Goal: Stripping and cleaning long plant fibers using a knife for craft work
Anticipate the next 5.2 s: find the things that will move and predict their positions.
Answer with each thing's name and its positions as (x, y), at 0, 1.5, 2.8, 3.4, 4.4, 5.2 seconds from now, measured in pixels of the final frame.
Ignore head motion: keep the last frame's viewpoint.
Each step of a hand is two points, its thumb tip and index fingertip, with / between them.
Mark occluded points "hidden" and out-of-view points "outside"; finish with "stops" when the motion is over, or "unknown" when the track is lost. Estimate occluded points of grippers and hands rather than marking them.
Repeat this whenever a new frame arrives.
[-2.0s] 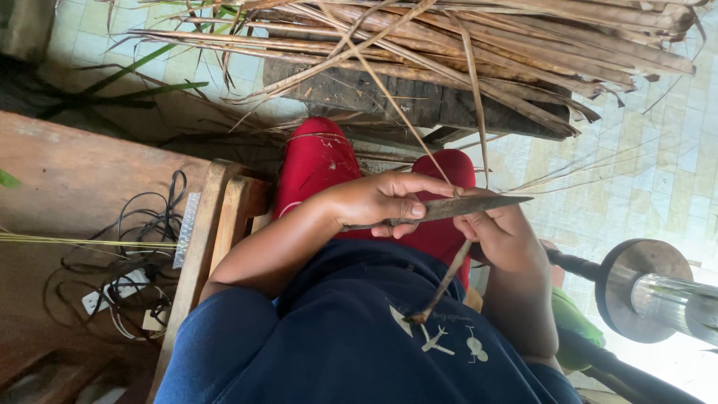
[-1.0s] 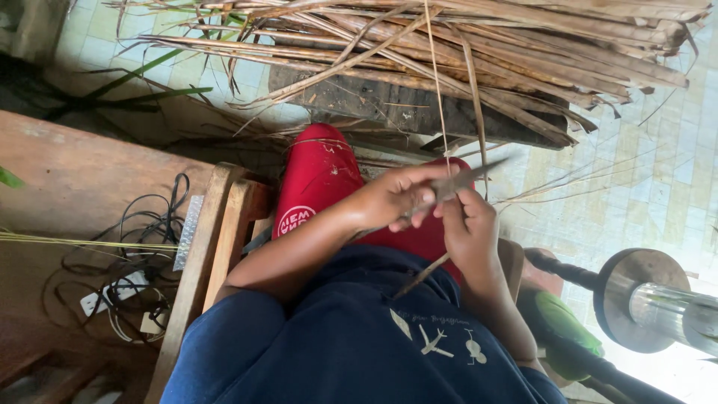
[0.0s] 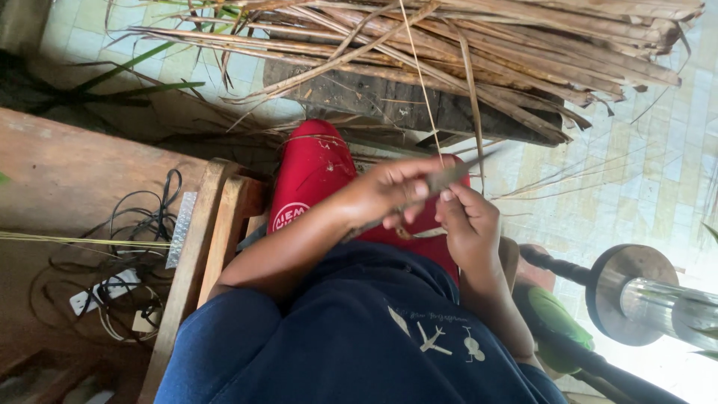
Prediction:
long pointed knife: (432, 186) (480, 187) (461, 173) (444, 164) (370, 98) (258, 97)
thin dried palm leaf rib: (438, 146) (486, 147) (457, 140) (448, 134) (436, 134) (481, 131)
left hand: (426, 191)/(448, 165) (468, 193)/(494, 169) (448, 180)/(471, 154) (439, 168)/(459, 142) (368, 103)/(381, 78) (249, 53)/(248, 29)
right hand: (446, 192)/(439, 196) (493, 186)/(473, 204) (467, 180)/(449, 190) (458, 187)/(446, 181) (517, 249)/(502, 245) (607, 221)/(609, 205)

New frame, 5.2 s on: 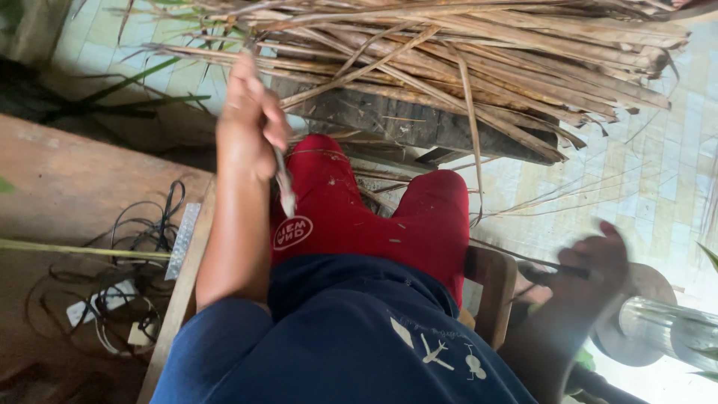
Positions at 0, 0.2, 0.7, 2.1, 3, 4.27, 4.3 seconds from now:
long pointed knife: (263, 118) (401, 180) (429, 200) (418, 192) (419, 214) (409, 197) (410, 198)
thin dried palm leaf rib: (475, 153) (486, 153) (440, 164) (427, 163) (427, 170) (421, 160) (423, 160)
left hand: (256, 78)/(256, 55) (394, 190)/(409, 149) (419, 205)/(442, 179) (410, 198)/(431, 174) (410, 221)/(435, 193) (407, 207)/(426, 178) (408, 208)/(427, 179)
right hand: (598, 242)/(600, 227) (479, 209)/(476, 202) (448, 213)/(437, 213) (436, 219)/(426, 215) (437, 216)/(429, 212) (433, 223)/(425, 216) (434, 222)/(426, 216)

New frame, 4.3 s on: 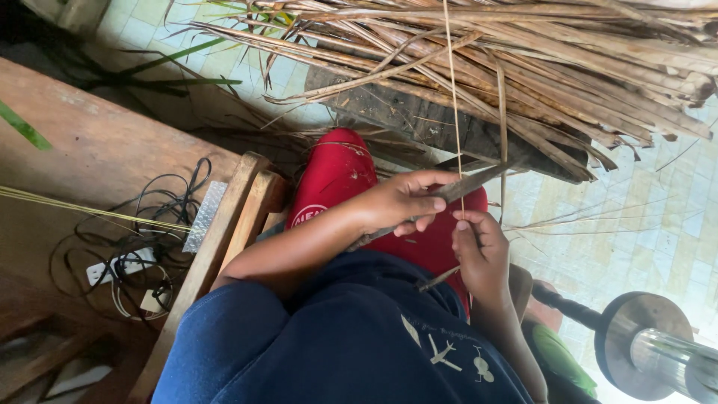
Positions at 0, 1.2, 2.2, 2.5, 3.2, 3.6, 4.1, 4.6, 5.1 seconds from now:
long pointed knife: (443, 195) (390, 120) (373, 117) (456, 209) (436, 177) (415, 146) (358, 119) (288, 129) (453, 191)
thin dried palm leaf rib: (459, 159) (457, 149) (470, 164) (475, 170) (448, 147) (448, 154) (473, 150) (593, 223) (492, 168)
left hand: (440, 205)/(462, 178) (386, 134)/(401, 100) (375, 137)/(377, 69) (448, 216)/(476, 181) (431, 181)/(452, 151) (409, 154)/(423, 117) (359, 123)/(369, 81) (274, 66)/(241, 29) (446, 202)/(460, 165)
right hand: (463, 223)/(455, 215) (573, 281)/(561, 270) (578, 252)/(602, 237) (480, 202)/(479, 202) (463, 203)/(460, 190) (492, 219)/(493, 208) (546, 230)/(551, 224) (576, 240)/(573, 237) (483, 206)/(480, 199)

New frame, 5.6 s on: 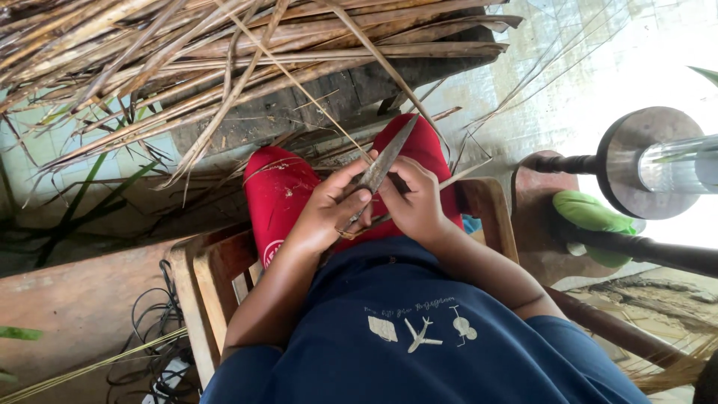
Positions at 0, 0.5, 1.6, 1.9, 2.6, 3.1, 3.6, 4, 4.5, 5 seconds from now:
long pointed knife: (372, 180) (372, 186) (377, 199) (383, 217) (378, 195) (381, 183) (394, 193) (387, 190) stops
thin dried palm leaf rib: (350, 137) (343, 141) (351, 153) (366, 167) (367, 150) (369, 141) (370, 150) (363, 148) (355, 146) (354, 150)
left hand: (369, 195)/(374, 155) (368, 198)/(376, 157) (371, 206)/(379, 163) (368, 227)/(385, 195) (371, 206)/(379, 166) (375, 198)/(382, 154) (384, 209)/(400, 172) (378, 205)/(393, 170) stops
right hand: (372, 174)/(376, 172) (379, 177)/(379, 177) (377, 188)/(397, 203) (395, 197)/(394, 202) (389, 187)/(382, 181) (396, 192)/(389, 188) (392, 197)/(385, 182) (388, 195)/(379, 179) (385, 193)/(373, 184) (384, 198)/(374, 190)

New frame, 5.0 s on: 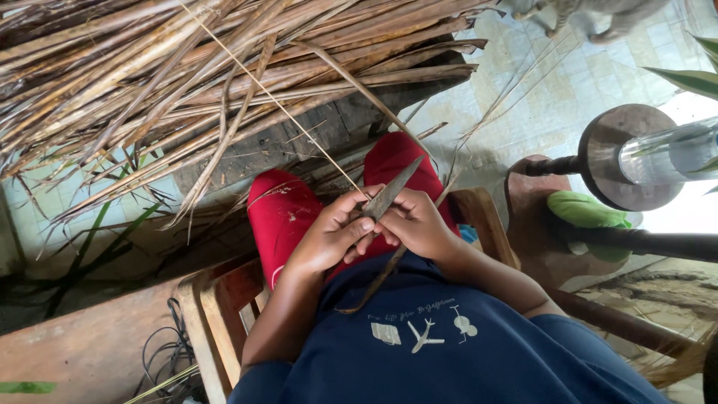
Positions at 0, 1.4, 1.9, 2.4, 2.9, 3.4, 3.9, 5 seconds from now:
long pointed knife: (377, 208) (372, 221) (375, 214) (362, 195) (347, 180) (356, 186) (368, 194) (355, 193)
thin dried palm leaf rib: (344, 173) (332, 191) (335, 188) (319, 167) (321, 151) (320, 150) (324, 163) (321, 157)
left hand: (372, 220)/(381, 188) (366, 231)/(378, 193) (369, 227)/(380, 203) (354, 210)/(359, 177) (343, 200)/(344, 162) (352, 198)/(355, 164) (363, 209)/(368, 168) (353, 205)/(356, 167)
right hand: (377, 215)/(367, 208) (379, 225)/(373, 231) (370, 220)/(367, 231) (375, 192)/(379, 205) (357, 174)/(357, 184) (361, 187)/(356, 193) (376, 190)/(367, 189) (367, 194)/(361, 191)

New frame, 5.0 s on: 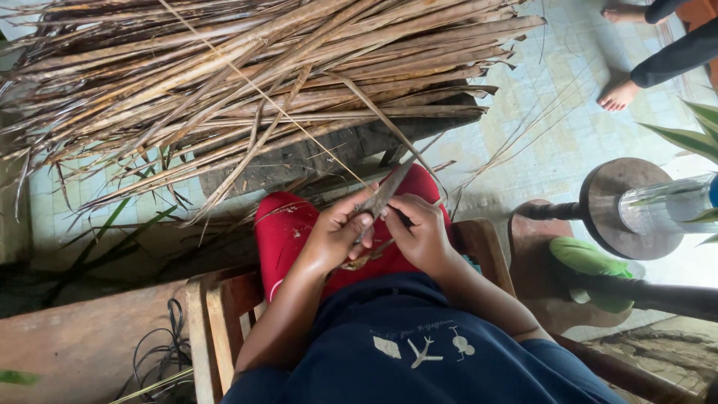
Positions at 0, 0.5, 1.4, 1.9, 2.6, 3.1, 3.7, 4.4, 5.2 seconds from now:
long pointed knife: (374, 206) (380, 208) (376, 205) (358, 193) (352, 191) (268, 200) (388, 211) (392, 217) (394, 210)
thin dried palm leaf rib: (348, 169) (354, 171) (350, 168) (340, 162) (339, 170) (366, 170) (379, 174) stops
left hand: (371, 217)/(378, 183) (374, 223)/(380, 187) (375, 214)/(381, 181) (356, 203)/(359, 170) (348, 199)/(353, 168) (269, 181)/(263, 153) (383, 220)/(392, 186) (386, 222)/(399, 196) (392, 219)/(393, 188)
right hand: (386, 207)/(381, 204) (390, 205)/(382, 201) (390, 201)/(385, 193) (388, 206)/(386, 194) (385, 210)/(384, 203) (439, 198)/(435, 196) (405, 203)/(398, 205) (408, 203)/(413, 215) (403, 200)/(394, 205)

